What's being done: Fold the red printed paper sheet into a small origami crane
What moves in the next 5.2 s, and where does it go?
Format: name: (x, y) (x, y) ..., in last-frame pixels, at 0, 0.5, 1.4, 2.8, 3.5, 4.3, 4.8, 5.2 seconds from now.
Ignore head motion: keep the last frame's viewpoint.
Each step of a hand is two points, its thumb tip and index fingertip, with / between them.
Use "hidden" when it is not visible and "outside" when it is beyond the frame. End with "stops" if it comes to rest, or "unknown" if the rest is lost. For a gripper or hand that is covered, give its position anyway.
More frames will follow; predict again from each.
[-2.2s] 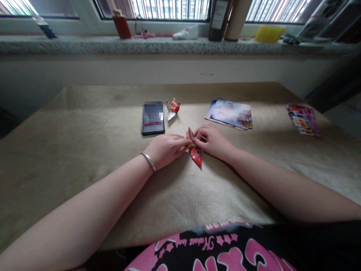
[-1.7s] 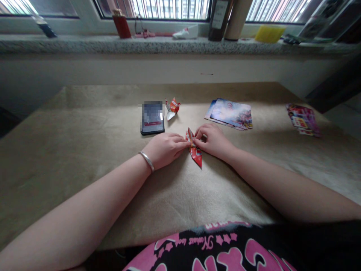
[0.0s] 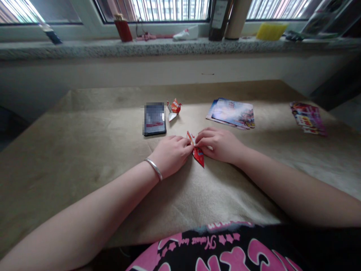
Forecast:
left hand: (188, 153)/(194, 148) (183, 152)/(195, 148) (188, 150)/(185, 149) (189, 149)/(190, 147) (191, 155)/(191, 154) (184, 146)/(187, 147) stops
right hand: (202, 148)/(197, 150) (202, 147)/(197, 150) (197, 146)/(195, 146) (193, 152)/(195, 149) (199, 153)/(195, 150) (201, 146)/(194, 148) (197, 148)/(192, 146) (196, 149)/(192, 147)

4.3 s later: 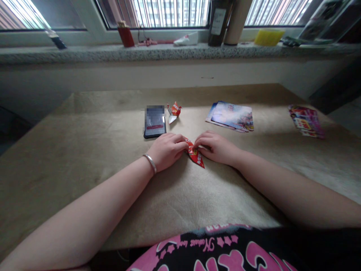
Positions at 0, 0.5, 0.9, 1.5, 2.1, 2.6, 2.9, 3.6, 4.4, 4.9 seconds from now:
red printed origami paper: (193, 153) (191, 151) (190, 152) (191, 151) (192, 146) (190, 141) stops
right hand: (200, 149)/(194, 151) (197, 151)/(192, 149) (196, 152)/(192, 150) (194, 152)/(193, 151) (196, 150)/(195, 150) (196, 148)/(194, 149) (196, 147)/(194, 148) (195, 145)/(195, 146) stops

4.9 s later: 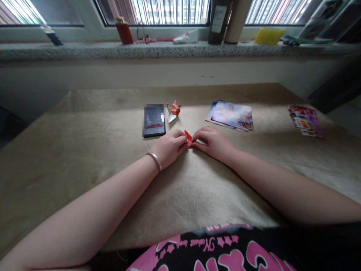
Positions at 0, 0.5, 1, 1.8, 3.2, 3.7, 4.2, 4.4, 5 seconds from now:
red printed origami paper: (188, 139) (187, 139) (189, 139) (188, 139) (189, 145) stops
left hand: (188, 145)/(187, 146) (185, 147)/(188, 146) (185, 149)/(192, 148) (181, 152)/(190, 149) (183, 147)/(187, 140) (188, 148)/(185, 144) (187, 148)/(184, 145) (187, 147)/(184, 145) (185, 145)/(184, 144)

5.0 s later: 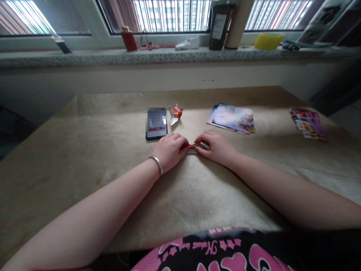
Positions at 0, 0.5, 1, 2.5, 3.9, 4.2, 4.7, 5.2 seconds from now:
left hand: (188, 147)/(186, 147) (186, 148)/(187, 146) (189, 149)/(188, 151) (183, 145)/(189, 147) (190, 150)/(190, 152) stops

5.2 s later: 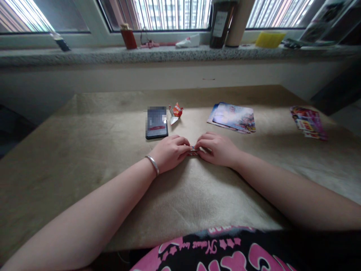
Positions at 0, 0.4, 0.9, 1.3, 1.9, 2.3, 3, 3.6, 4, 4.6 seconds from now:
red printed origami paper: (193, 151) (193, 148) (193, 148) (193, 148) (194, 148) (193, 148) (187, 140) (189, 139) (192, 138) (192, 141)
left hand: (189, 152)/(192, 152) (189, 150)/(193, 149) (190, 152)/(192, 150) (189, 152)/(193, 150) (191, 149)/(189, 149) (190, 147)/(188, 149) (193, 145)/(189, 140) (191, 145)/(191, 145) (193, 148)/(193, 147) (192, 148)/(192, 150)
right hand: (198, 152)/(196, 151) (198, 149)/(197, 150) (199, 152)/(197, 153) (196, 152)/(196, 150) (199, 148)/(198, 148) (197, 148)/(199, 149) (197, 144)/(198, 147) (194, 147)/(196, 148) (196, 145)/(199, 148) (195, 149)/(198, 151)

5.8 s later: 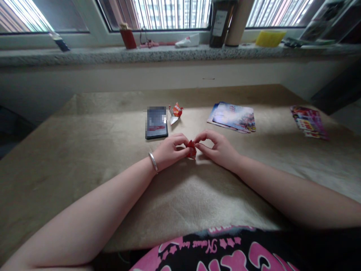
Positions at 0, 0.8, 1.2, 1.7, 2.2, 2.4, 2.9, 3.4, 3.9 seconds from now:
left hand: (193, 149)/(191, 152) (193, 147)/(192, 148) (195, 146)/(194, 148) (196, 149)/(192, 150) (197, 148)/(194, 148) (197, 149)/(193, 149) (197, 149)/(195, 148) (196, 146)/(194, 146) (195, 143)/(193, 142)
right hand: (196, 145)/(195, 145) (200, 142)/(200, 143) (198, 143)/(200, 140) (195, 146)/(197, 142) (198, 146)/(199, 143) (198, 146)/(198, 143) (197, 146)/(198, 143) (197, 148)/(198, 142) (195, 154)/(196, 139)

